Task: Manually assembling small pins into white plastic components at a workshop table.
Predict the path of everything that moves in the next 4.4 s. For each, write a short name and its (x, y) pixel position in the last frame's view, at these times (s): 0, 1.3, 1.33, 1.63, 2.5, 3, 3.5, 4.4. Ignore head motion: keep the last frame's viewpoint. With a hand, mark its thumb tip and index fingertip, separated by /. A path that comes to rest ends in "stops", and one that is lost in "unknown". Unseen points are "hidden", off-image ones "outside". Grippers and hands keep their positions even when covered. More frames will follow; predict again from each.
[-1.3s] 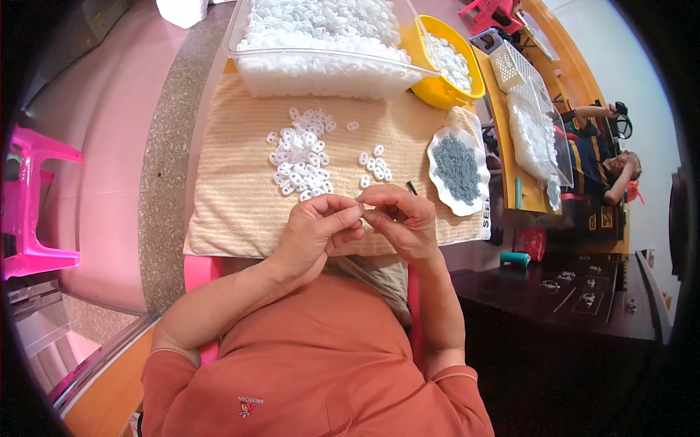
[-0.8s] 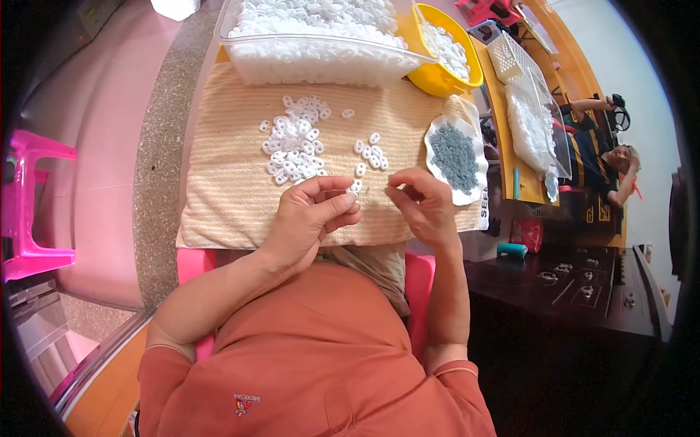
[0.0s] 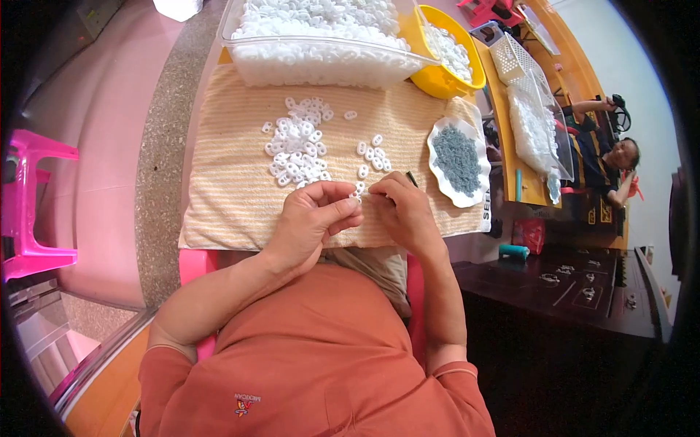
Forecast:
left hand: (351, 201)/(352, 192) (356, 209)/(360, 200) stops
right hand: (379, 198)/(377, 191) (374, 205)/(371, 209) (374, 205)/(371, 209) (374, 208)/(371, 211) (367, 209)/(365, 215) (375, 206)/(367, 201) (382, 174)/(381, 168) (380, 169)/(383, 161)

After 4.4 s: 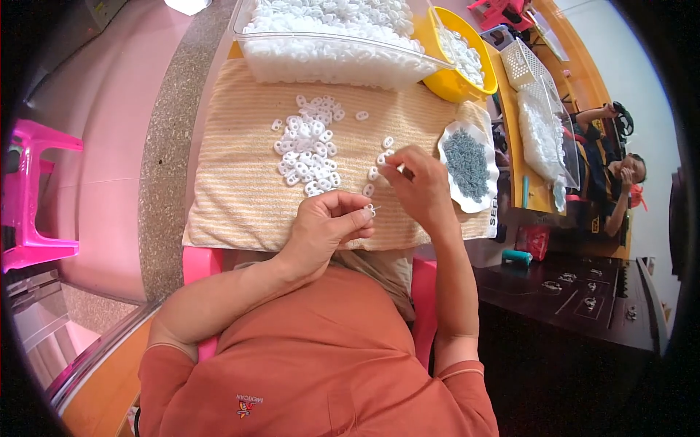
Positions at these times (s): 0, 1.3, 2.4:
white oval plastic component: (382, 158) (391, 206) (385, 211)
right hand: (390, 171)/(394, 164) (390, 217)/(388, 196) (388, 221)/(382, 199)

